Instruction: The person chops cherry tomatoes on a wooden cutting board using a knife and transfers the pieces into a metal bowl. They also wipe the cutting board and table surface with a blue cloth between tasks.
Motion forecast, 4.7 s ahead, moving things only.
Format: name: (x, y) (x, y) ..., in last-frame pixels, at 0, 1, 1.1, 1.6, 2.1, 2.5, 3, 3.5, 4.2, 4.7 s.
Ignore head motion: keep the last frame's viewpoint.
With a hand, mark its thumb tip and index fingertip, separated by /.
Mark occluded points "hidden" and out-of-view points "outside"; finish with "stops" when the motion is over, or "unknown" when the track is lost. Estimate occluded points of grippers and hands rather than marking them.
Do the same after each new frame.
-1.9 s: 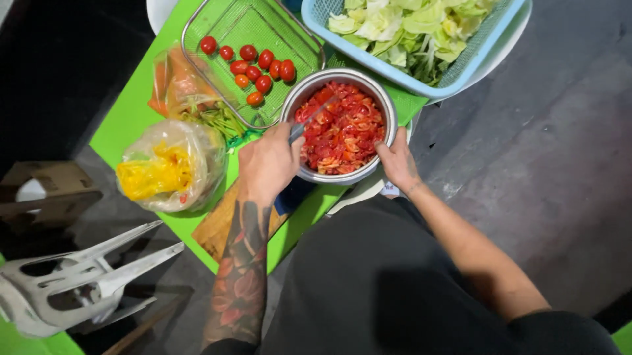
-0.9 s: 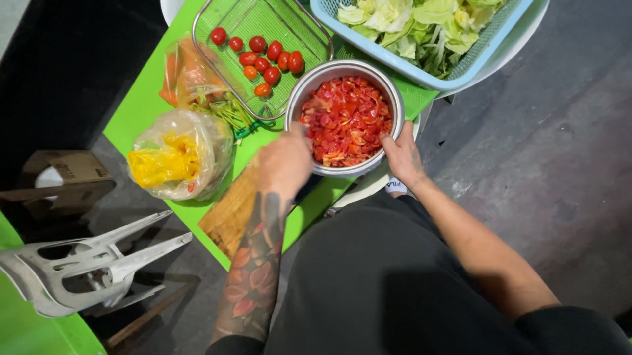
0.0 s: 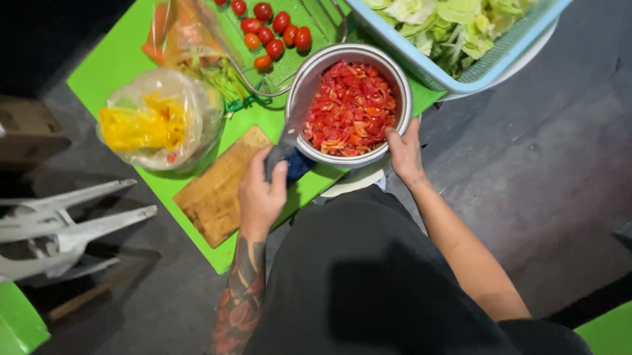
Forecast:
cleaver knife with dark handle: (291, 131) (255, 172) stops
metal bowl of chopped tomatoes: (349, 106) (344, 108) (347, 107) (357, 104) (359, 99) stops
left hand: (282, 164)/(269, 147) (225, 211)/(212, 207) (208, 225)/(191, 225) (196, 231)/(198, 236) (189, 232)/(186, 236) stops
right hand: (389, 128)/(401, 123) (362, 121)/(373, 109) (361, 121)/(373, 107) (366, 115)/(381, 106) (370, 111)/(382, 106) (368, 112)/(381, 105) (375, 110)/(383, 103) stops

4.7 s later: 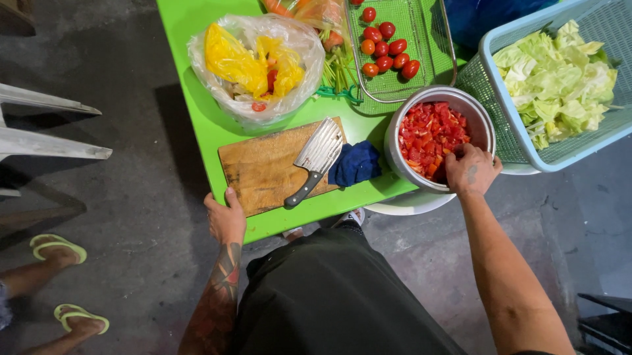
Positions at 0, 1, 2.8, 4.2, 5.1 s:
left hand: (229, 190)/(213, 195) (230, 190)/(213, 195) (229, 185)/(216, 190) (244, 189)/(220, 190) (244, 186)/(221, 190)
right hand: (451, 154)/(457, 153) (452, 154)/(458, 152) (459, 157)/(461, 157) (461, 149)/(465, 143) (416, 60)/(422, 45)

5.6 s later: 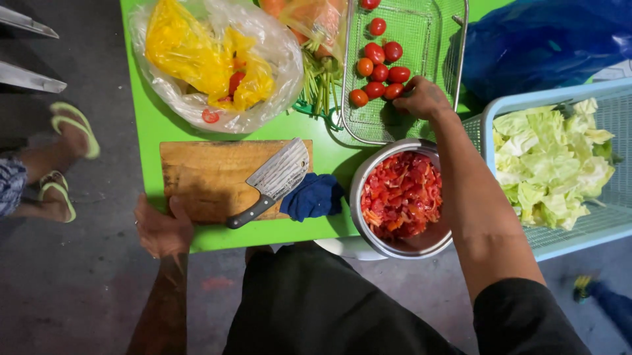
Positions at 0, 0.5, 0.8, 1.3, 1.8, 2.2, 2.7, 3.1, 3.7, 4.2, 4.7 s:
cleaver knife with dark handle: (274, 180) (274, 180) (274, 180) (274, 180) (274, 180) (277, 179) (225, 203) (230, 202) (232, 204) (227, 208) (227, 209)
dark blue cloth: (313, 196) (313, 196) (313, 196) (313, 196) (313, 196) (313, 196) (313, 196) (313, 196) (313, 196) (339, 193) (332, 185)
red cherry tomato: (392, 51) (396, 52) (452, 21) (620, 154) (323, 201) (311, 205) (309, 192) (293, 190) (271, 189) (279, 184) (279, 184)
red cherry tomato: (404, 102) (405, 117) stops
left hand: (172, 198)/(140, 195) (176, 196)/(141, 182) (183, 198)/(160, 171) (187, 207)/(167, 197) (199, 212)/(177, 199) (250, 223)/(260, 200) (206, 239)/(199, 220) (216, 241)/(207, 224) (214, 241)/(209, 227) (212, 243)/(206, 231) (211, 244)/(204, 234)
right hand: (395, 104)/(406, 91) (395, 55)/(397, 40) (439, 30)/(457, 19) (589, 174)/outside (317, 208)/(325, 191) (301, 218)/(312, 197) (305, 201)/(315, 184) (288, 200)/(297, 183) (265, 204)/(277, 181) (312, 174)/(319, 163) (294, 191)/(299, 177)

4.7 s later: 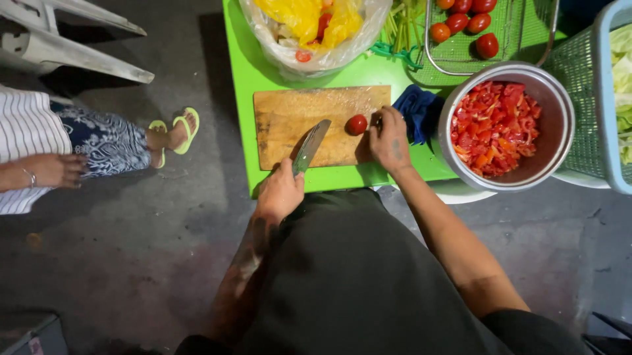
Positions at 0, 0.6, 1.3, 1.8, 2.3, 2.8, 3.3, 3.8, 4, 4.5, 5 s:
cleaver knife with dark handle: (310, 147) (305, 151) (310, 147) (328, 144) (320, 152) (345, 137) (352, 131) (326, 147) (342, 127) (343, 130) (347, 134)
red cherry tomato: (357, 124) (353, 128) (342, 128) (340, 128) stops
left hand: (301, 174)/(292, 169) (296, 177)/(286, 172) (302, 176)/(294, 168) (319, 177)/(312, 172) (311, 184)/(302, 177) (324, 169)/(322, 165) (332, 161)/(329, 159) (317, 178)/(309, 172) (326, 161)/(323, 155) (327, 161)/(323, 156) (329, 168)/(326, 161)
right hand: (371, 129)/(376, 114) (362, 128)/(369, 106) (343, 136)/(348, 120) (340, 134)/(345, 122) (343, 136)/(347, 121) (349, 142)/(355, 133) (347, 144)/(358, 138) (344, 144)/(350, 130) (344, 144)/(351, 134) (343, 146)/(350, 138) (342, 147)/(352, 143)

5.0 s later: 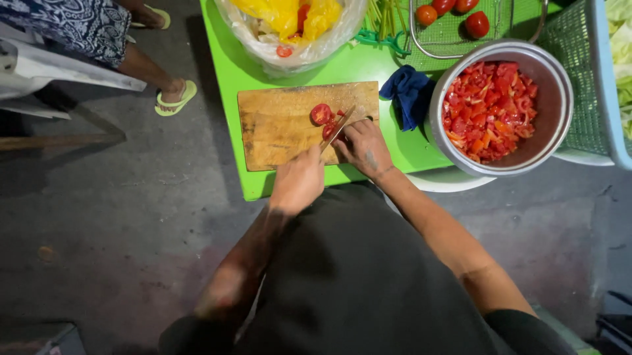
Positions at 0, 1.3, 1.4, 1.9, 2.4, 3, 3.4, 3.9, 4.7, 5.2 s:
cleaver knife with dark handle: (337, 129) (290, 144) (292, 147) (326, 155) (314, 133) (331, 129) (331, 130) (345, 117) (309, 131) (320, 135)
red cherry tomato: (327, 120) (315, 113) (328, 108) (348, 95) (337, 124) (329, 119) (329, 119) (326, 118) (325, 119) (319, 121)
left hand: (321, 165)/(317, 158) (289, 176)/(280, 171) (291, 178)/(281, 173) (317, 180)/(311, 171) (306, 164)/(298, 153) (318, 163)/(312, 158) (319, 164)/(311, 159) (328, 149)/(324, 144) (304, 163)/(295, 155) (314, 170)/(307, 162)
right hand: (334, 142)/(344, 137) (315, 124)/(318, 108) (325, 108)/(331, 97) (346, 104)/(357, 83) (339, 137)/(340, 113) (338, 132)/(343, 119) (341, 134)/(344, 121) (340, 135)/(346, 124) (334, 134)/(329, 113) (327, 137)/(337, 124)

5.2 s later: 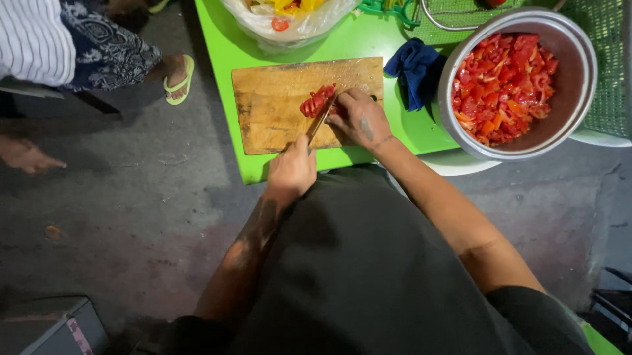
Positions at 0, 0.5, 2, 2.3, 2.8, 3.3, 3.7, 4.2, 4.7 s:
cleaver knife with dark handle: (321, 116) (326, 121) (328, 119) (338, 108) (332, 121) (333, 122) (325, 115) (267, 124) (264, 152)
wooden cutting board: (308, 106) (308, 106) (308, 106) (308, 106) (308, 106) (308, 106) (309, 107) (302, 120) (300, 137)
red cherry tomato: (320, 103) (323, 101) (323, 102) (323, 102) (324, 102) (325, 103) (324, 106) (317, 122) (312, 147)
left hand: (315, 154)/(307, 146) (317, 156)/(309, 151) (319, 155)/(310, 149) (327, 144)/(320, 139) (323, 158)/(315, 151) (325, 160)/(316, 152) (317, 152)/(309, 141) (267, 162)/(256, 146) (257, 184)/(250, 171)
right hand: (328, 119)/(338, 104) (335, 121)/(340, 109) (338, 122)/(343, 111) (337, 122)/(343, 109) (340, 120)/(347, 112) (342, 123)/(346, 113) (363, 118)/(370, 100) (355, 140)/(365, 124) (349, 178)/(356, 173)

